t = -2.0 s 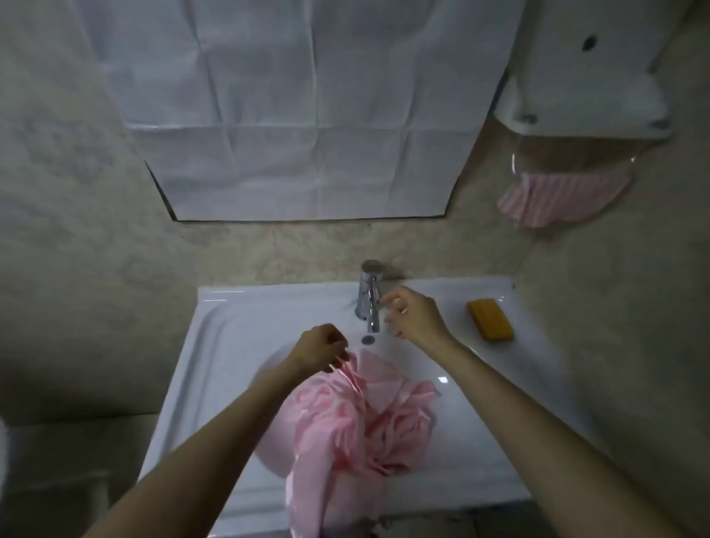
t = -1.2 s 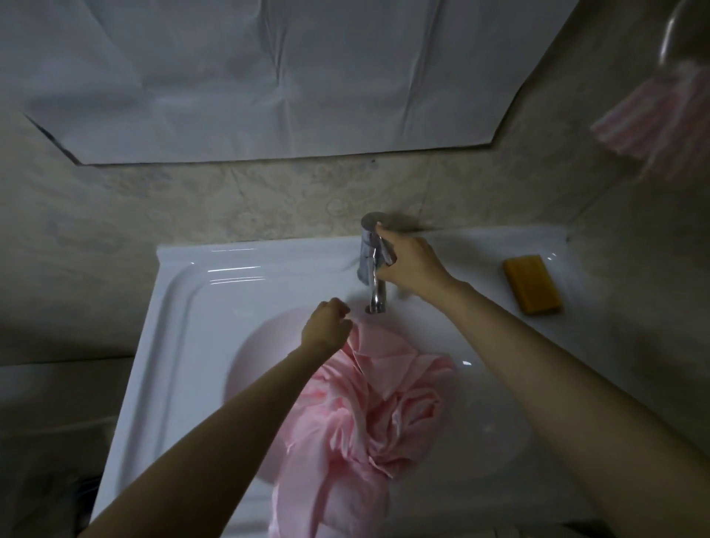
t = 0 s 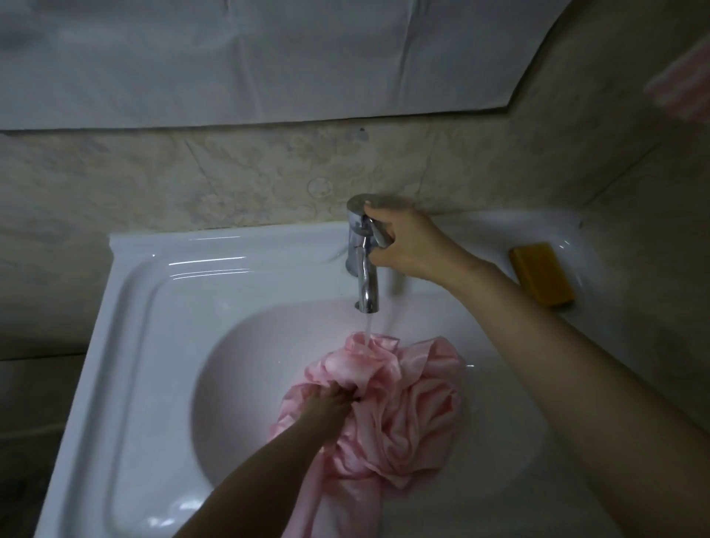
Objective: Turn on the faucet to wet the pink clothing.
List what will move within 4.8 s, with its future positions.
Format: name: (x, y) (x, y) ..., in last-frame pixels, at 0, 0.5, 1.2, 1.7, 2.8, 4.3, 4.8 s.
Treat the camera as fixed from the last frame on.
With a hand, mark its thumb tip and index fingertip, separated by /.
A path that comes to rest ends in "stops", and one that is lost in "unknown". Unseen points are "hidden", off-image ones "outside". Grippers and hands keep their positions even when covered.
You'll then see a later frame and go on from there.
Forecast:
pink satin clothing: (375, 416) (377, 417) (365, 417) (365, 376) (348, 390) (351, 410) (367, 424)
left hand: (339, 432)/(356, 390) (361, 401)/(368, 412) (340, 400)/(307, 391) (364, 342)/(366, 372) (335, 474)/(330, 409) (358, 428)/(329, 407) (369, 412)/(341, 387)
right hand: (368, 253)/(358, 218) (362, 250)/(358, 209) (345, 422)/(352, 407) (374, 329)/(403, 338) (366, 439)/(378, 369) (349, 399)/(353, 387) (376, 369)/(360, 379)

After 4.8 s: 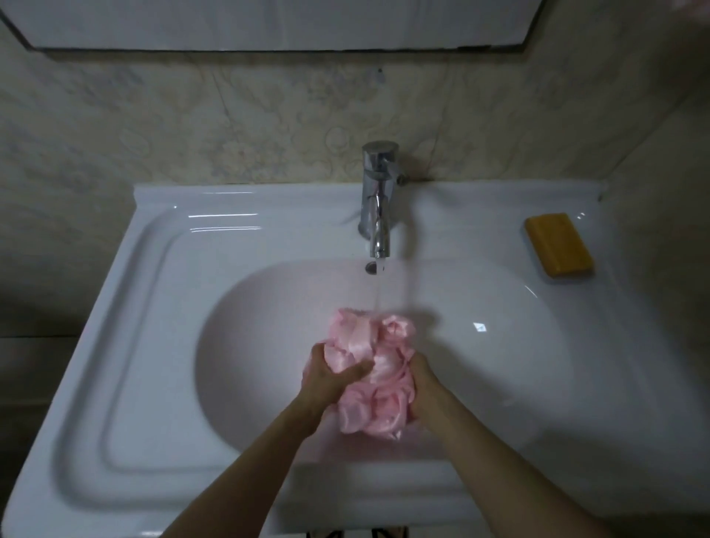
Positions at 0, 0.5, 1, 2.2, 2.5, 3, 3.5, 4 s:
pink satin clothing: (372, 374) (364, 384) (364, 385) (365, 372) (366, 401) (365, 366) (366, 362) (367, 369)
left hand: (374, 366)/(346, 348) (384, 420)/(377, 374) (380, 425)/(360, 373) (376, 412)/(360, 376) (376, 403)/(366, 395) (381, 411)/(353, 377) (369, 413)/(372, 355) (370, 417)/(358, 366)
right hand: (383, 327)/(366, 338) (352, 389)/(374, 344) (364, 415)/(373, 352) (366, 406)/(368, 355) (376, 406)/(381, 406) (405, 351)/(410, 326) (384, 399)/(380, 333) (395, 392)/(402, 345)

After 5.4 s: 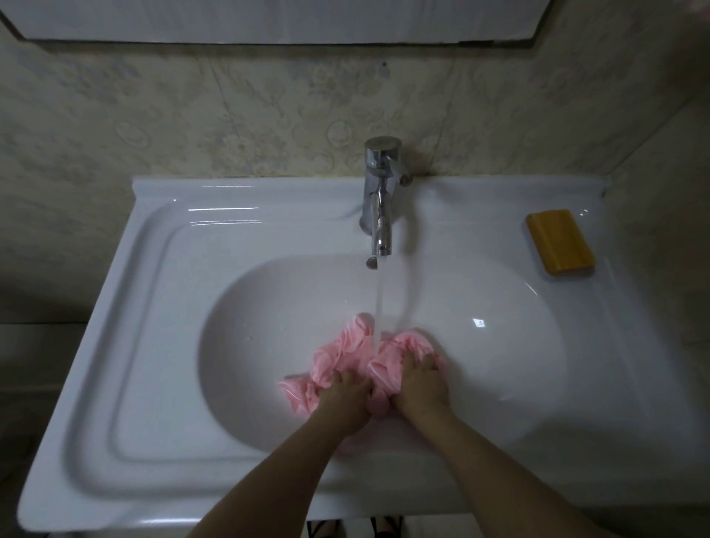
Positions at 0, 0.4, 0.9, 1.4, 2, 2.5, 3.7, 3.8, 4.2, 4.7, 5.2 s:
pink satin clothing: (365, 366) (364, 366) (364, 367) (365, 367) (364, 367) (363, 367) (364, 367) (364, 367) (364, 367) (372, 375) (377, 374)
right hand: (397, 387)/(407, 343) (397, 386)/(408, 344) (399, 384)/(407, 344) (400, 384)/(407, 343) (402, 385)/(406, 344) (399, 386)/(406, 345) (402, 385)/(408, 346) (402, 385)/(408, 346) (403, 387)/(408, 347) (395, 312)/(402, 293) (394, 211)/(373, 161)

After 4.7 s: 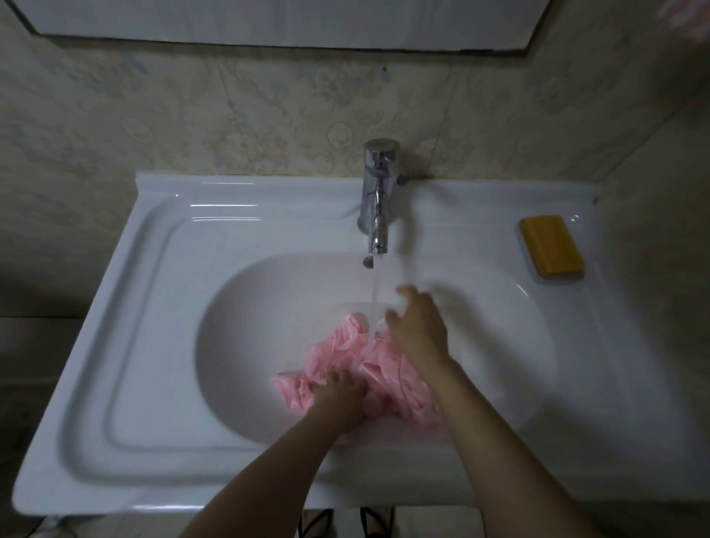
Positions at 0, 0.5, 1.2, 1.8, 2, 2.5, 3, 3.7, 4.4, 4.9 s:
pink satin clothing: (366, 372) (371, 371) (369, 371) (370, 362) (375, 363) (373, 358) (369, 361) (371, 346) (374, 357) (398, 304)
chrome faucet lever: (395, 171) (391, 167) (391, 165) (389, 162) (393, 178) (393, 187) stops
left hand: (359, 408)/(358, 381) (358, 411)/(360, 382) (357, 412)/(361, 384) (358, 393)/(359, 370) (355, 373)/(356, 355) (360, 368)/(357, 337) (328, 307)/(314, 316) (389, 380)/(368, 333) (355, 387)/(324, 312) (369, 312)/(377, 315)
right hand: (390, 309)/(397, 291) (391, 209)/(371, 160) (429, 223)/(393, 164) (428, 221)/(392, 162) (429, 242)/(393, 191) (371, 407)/(385, 345) (386, 331)/(384, 343) (373, 395)/(379, 322) (401, 332)/(394, 334) (418, 267)/(404, 266)

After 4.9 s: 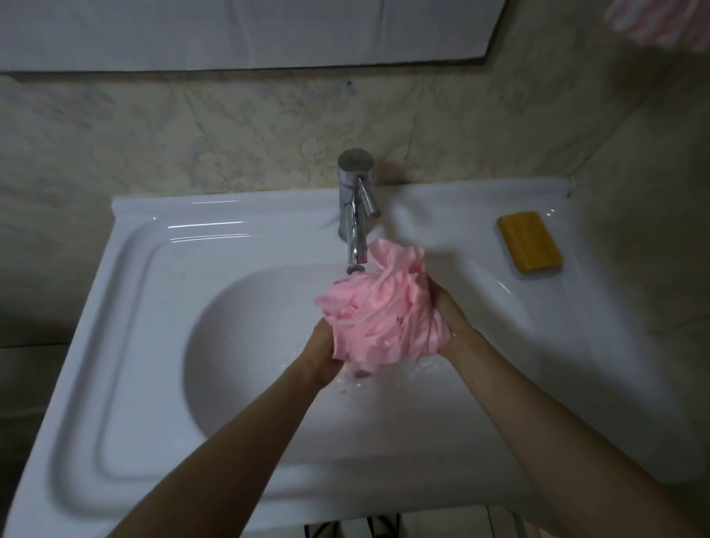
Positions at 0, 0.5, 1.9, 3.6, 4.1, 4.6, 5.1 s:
pink satin clothing: (383, 311) (358, 344) (371, 290) (364, 336) (366, 349) (381, 332) (384, 318)
left hand: (356, 321)/(363, 324) (340, 283)/(344, 287) (336, 296)/(345, 296) unknown
right hand: (400, 273)/(387, 273) (377, 346)/(380, 288) (416, 275)/(402, 263) (371, 323)/(371, 307) (356, 312)/(356, 284) (376, 329)/(392, 285) (418, 293)/(429, 293)

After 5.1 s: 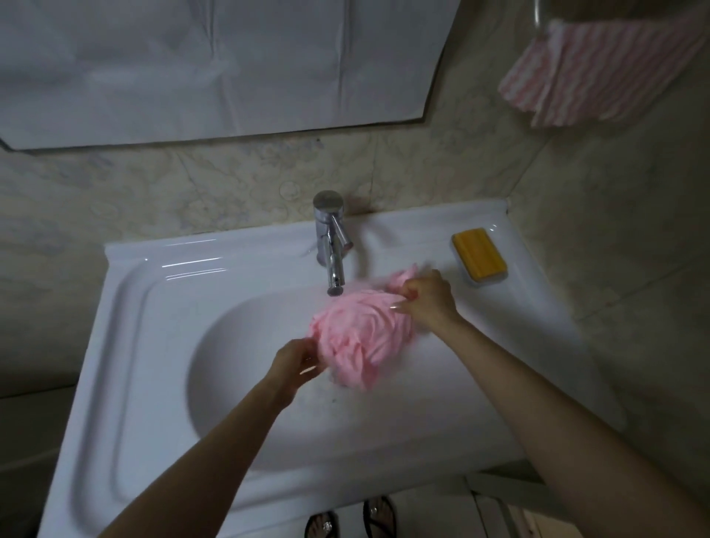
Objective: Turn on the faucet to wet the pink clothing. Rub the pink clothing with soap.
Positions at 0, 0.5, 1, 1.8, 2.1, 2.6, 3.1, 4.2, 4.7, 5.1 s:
pink satin clothing: (363, 331) (372, 320) (369, 324) (386, 332) (381, 341) (373, 350) (374, 398) (374, 401) (372, 407) (367, 406)
yellow soap bar: (478, 254) (478, 254) (478, 254) (481, 247) (478, 250) (466, 240) (370, 348) (397, 373) (414, 385) (393, 390)
left hand: (317, 355)/(322, 352) (373, 304)/(356, 287) (325, 306)/(324, 273) (386, 317)/(373, 302) (384, 323)/(371, 324) (365, 343)/(345, 332) (372, 468)/(380, 420) (334, 470)/(361, 443) (332, 481)/(353, 463) (347, 485)/(354, 474)
right hand: (389, 306)/(398, 306) (370, 266)/(375, 246) (394, 303)/(409, 288) (472, 251)/(493, 247) (465, 257)/(501, 249) (451, 245)/(475, 244) (370, 350)/(356, 327) (397, 380)/(383, 360) (417, 394)/(403, 375) (393, 401)/(379, 382)

